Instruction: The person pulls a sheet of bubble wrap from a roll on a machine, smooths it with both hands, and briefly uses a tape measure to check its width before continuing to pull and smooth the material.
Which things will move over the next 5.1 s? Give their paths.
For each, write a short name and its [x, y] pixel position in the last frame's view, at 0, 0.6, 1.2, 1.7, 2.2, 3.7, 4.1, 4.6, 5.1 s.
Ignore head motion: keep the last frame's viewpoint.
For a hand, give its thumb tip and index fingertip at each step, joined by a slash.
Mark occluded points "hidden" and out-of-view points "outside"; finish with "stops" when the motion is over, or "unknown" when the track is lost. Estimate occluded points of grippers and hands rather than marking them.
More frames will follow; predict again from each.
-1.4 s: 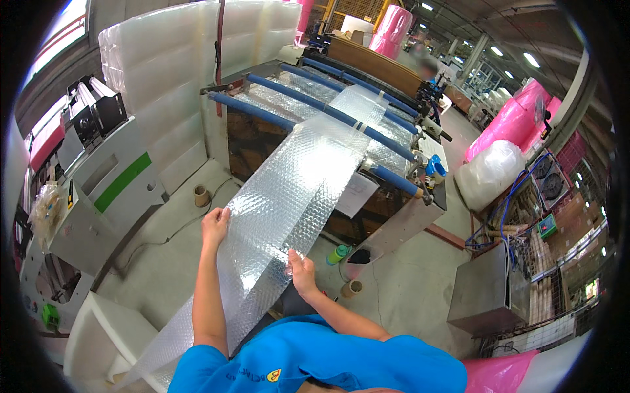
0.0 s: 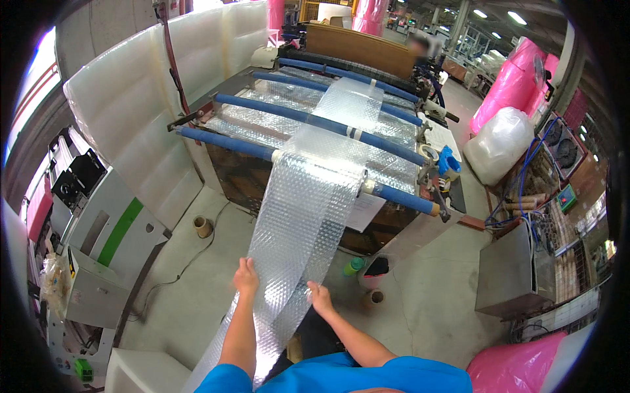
clear bubble wrap sheet: [298, 234] [300, 233] [284, 252] [288, 255] [290, 249] [304, 225] [300, 234] [285, 245] [295, 240]
left hand: [250, 260]/[246, 262] [274, 216]/[261, 216] [245, 281]/[229, 274] [235, 277]/[231, 282] [253, 282]/[236, 283] [284, 215]/[262, 211] [269, 268]/[248, 260] [241, 266]/[228, 265] [250, 264]/[241, 265]
right hand: [309, 284]/[309, 292] [339, 218]/[334, 228] [287, 314]/[287, 316] [295, 315]/[296, 320] [293, 311]/[291, 311] [333, 226]/[327, 235] [324, 242]/[322, 250] [299, 292]/[295, 296] [307, 286]/[307, 293]

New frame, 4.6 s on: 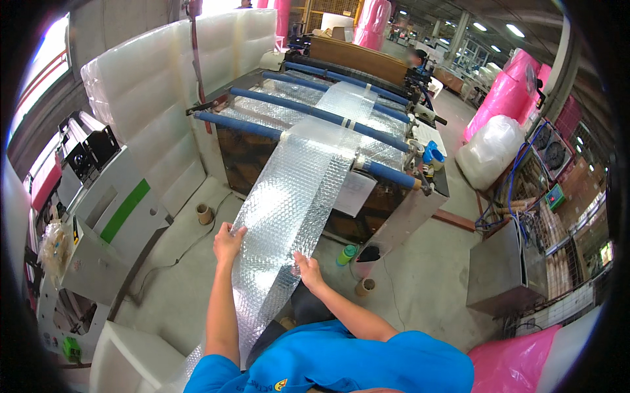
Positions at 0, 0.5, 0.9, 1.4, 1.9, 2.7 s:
clear bubble wrap sheet: [285, 211] [294, 212] [295, 210] [298, 206] [305, 190] [290, 219]
left hand: [245, 230]/[232, 230] [252, 232]/[244, 235] [254, 234]/[246, 236] [264, 211]/[256, 214] [282, 163]/[269, 167] [256, 234]/[242, 237]
right hand: [297, 254]/[292, 261] [304, 253]/[303, 263] [304, 254]/[302, 260] [312, 232]/[311, 242] [334, 179]/[330, 191] [304, 249]/[303, 258]

